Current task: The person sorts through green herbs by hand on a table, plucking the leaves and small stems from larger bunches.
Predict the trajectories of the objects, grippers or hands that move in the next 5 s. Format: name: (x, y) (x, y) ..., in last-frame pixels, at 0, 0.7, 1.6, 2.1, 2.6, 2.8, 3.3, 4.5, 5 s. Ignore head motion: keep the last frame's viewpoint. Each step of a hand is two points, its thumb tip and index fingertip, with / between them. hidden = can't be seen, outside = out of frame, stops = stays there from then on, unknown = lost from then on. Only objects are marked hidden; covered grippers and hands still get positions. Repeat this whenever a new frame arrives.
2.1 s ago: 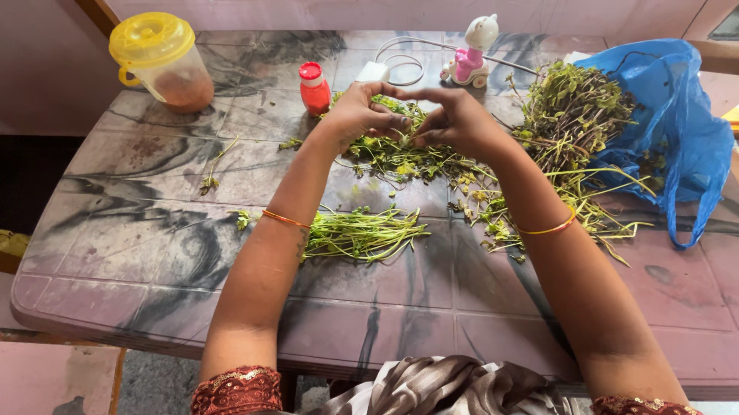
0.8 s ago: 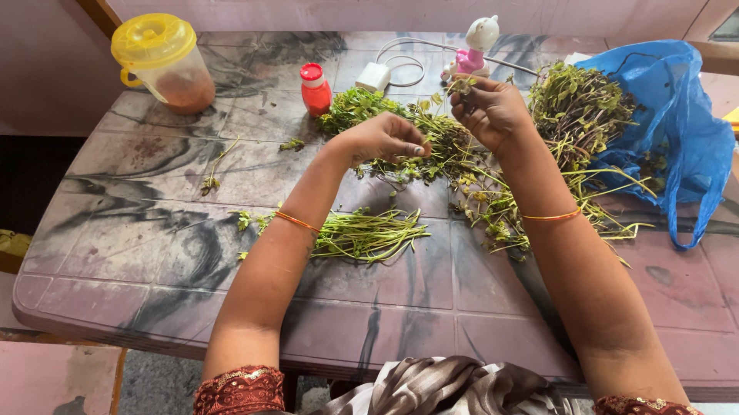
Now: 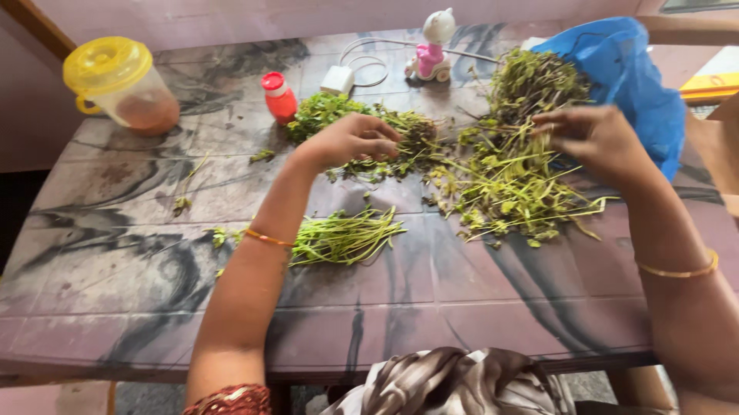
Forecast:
long-stemmed herb sprig: hidden hidden (487, 170) (480, 199) (459, 173) (469, 166) (462, 152) (299, 223) hidden
left hand: (389, 149)/(396, 143) (335, 122)/(336, 110) (472, 175)/(469, 163) (446, 153)/(449, 158) (436, 141)/(438, 149) (430, 143)/(430, 149) (426, 145)/(422, 150) (309, 214)/(306, 203) (319, 173)/(311, 166)
right hand: (549, 137)/(535, 117) (542, 142)/(530, 135) (502, 167)/(502, 162) (508, 168)/(497, 154) (472, 207)/(476, 197) (500, 188)/(505, 180) (516, 164)/(504, 161) (455, 205)/(477, 199) (474, 184)/(493, 180)

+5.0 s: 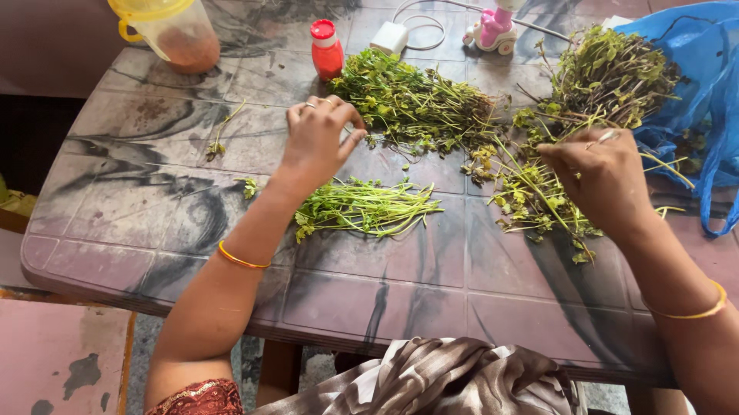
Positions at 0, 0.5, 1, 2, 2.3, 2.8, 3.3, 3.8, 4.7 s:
thin green herb sprig: hidden hidden hidden (435, 194) (407, 203) (386, 197) hidden hidden hidden
left hand: (364, 136)/(356, 127) (372, 99)/(372, 95) (392, 45)/(395, 49) (409, 183)/(415, 180) (382, 198)/(381, 193) (344, 202)/(341, 185) (380, 200)/(369, 164) (372, 144)/(370, 124) (381, 142)/(376, 114)
right hand: (533, 168)/(556, 166) (532, 182)/(559, 179) (512, 196)/(531, 192) (476, 227)/(464, 206) (465, 239)/(448, 214) (467, 235)/(454, 206) (476, 224)/(470, 209) (464, 148)/(464, 145) (466, 94)/(466, 96)

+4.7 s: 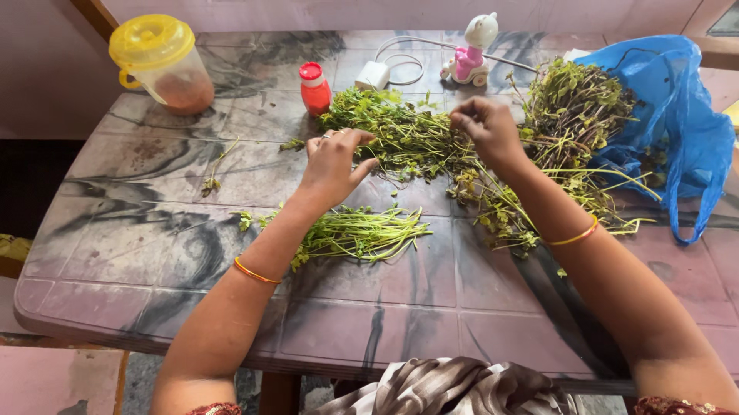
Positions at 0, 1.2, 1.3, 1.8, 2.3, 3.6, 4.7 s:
yellow-green leafy herb sprig: (436, 129) (386, 145) (381, 134) (382, 136) (377, 151) (529, 144) hidden
left hand: (375, 164)/(370, 138) (377, 146)/(376, 136) (377, 146)/(375, 137) (382, 149)/(382, 132) (394, 163)/(398, 140) (378, 145)/(382, 130) (364, 149)/(364, 134)
right hand: (452, 117)/(452, 119) (436, 145)/(434, 134) (436, 143)/(435, 133) (443, 138)/(437, 130) (426, 161)/(423, 151) (552, 151)/(557, 144) (449, 92)/(445, 86)

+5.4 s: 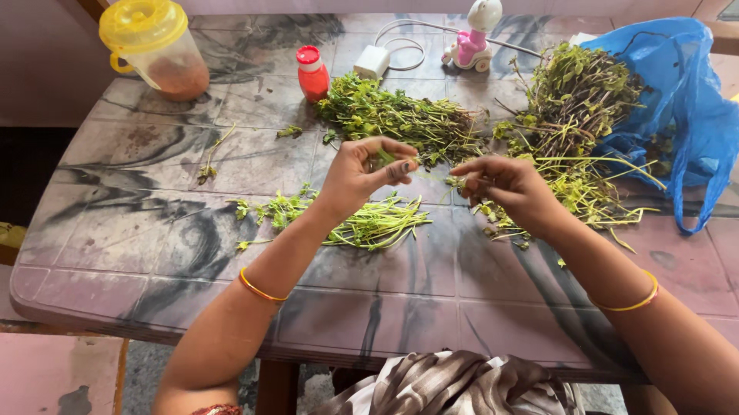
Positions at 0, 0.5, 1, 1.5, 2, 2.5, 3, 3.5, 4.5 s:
long green herb stem: (430, 174) (428, 198) (429, 180) (425, 186) (444, 203) (441, 188) (445, 209) (373, 161) hidden
left hand: (408, 167)/(412, 147) (418, 180)/(424, 172) (396, 155)/(399, 146) (400, 150)/(362, 102) (433, 207)/(432, 206) (421, 187)/(419, 190) (441, 211)/(438, 211) (368, 162)/(373, 165) (393, 234)/(383, 186)
right hand: (471, 185)/(455, 173) (445, 216)/(442, 208) (476, 206)/(476, 203) (464, 211)/(467, 207) (456, 218)/(455, 201) (465, 205)/(477, 196) (460, 218)/(456, 208) (482, 216)/(478, 218) (584, 169)/(574, 165)

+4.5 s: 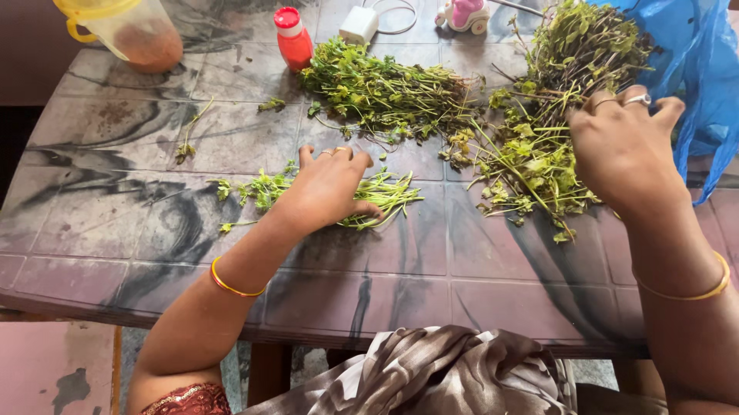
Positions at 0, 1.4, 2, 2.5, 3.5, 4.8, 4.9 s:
green leafy herb sprig: hidden (444, 103) (384, 178) (352, 180) (330, 189) hidden hidden
left hand: (378, 213)/(366, 162) (363, 136)/(358, 118) (361, 164)/(368, 157) (315, 156)/(324, 151) (265, 188)/(267, 183) (260, 177)/(263, 174) (259, 177)/(265, 172)
right hand: (580, 139)/(569, 134) (481, 123)/(485, 117) (423, 186)/(423, 180) (395, 200)/(394, 197) (407, 203)/(398, 189) (314, 265)/(301, 199) (315, 265)/(301, 199)

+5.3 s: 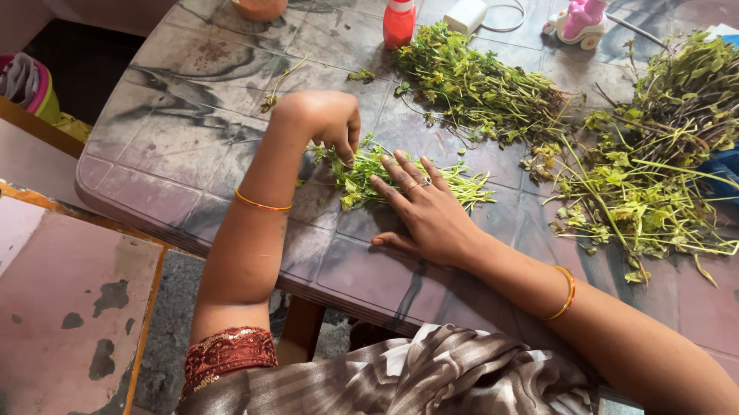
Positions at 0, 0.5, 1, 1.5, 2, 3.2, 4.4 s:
left hand: (345, 163)/(346, 151) (345, 146)/(348, 142) (350, 130)/(354, 128) (342, 152)/(347, 144) (344, 150)/(353, 142) (341, 148)/(343, 139) (344, 153)/(348, 146)
right hand: (373, 243)/(375, 178) (375, 244)/(377, 178) (376, 245)/(378, 177) (379, 234)/(384, 179) (380, 235)/(384, 179) (384, 228)/(389, 179) (384, 229)/(389, 178)

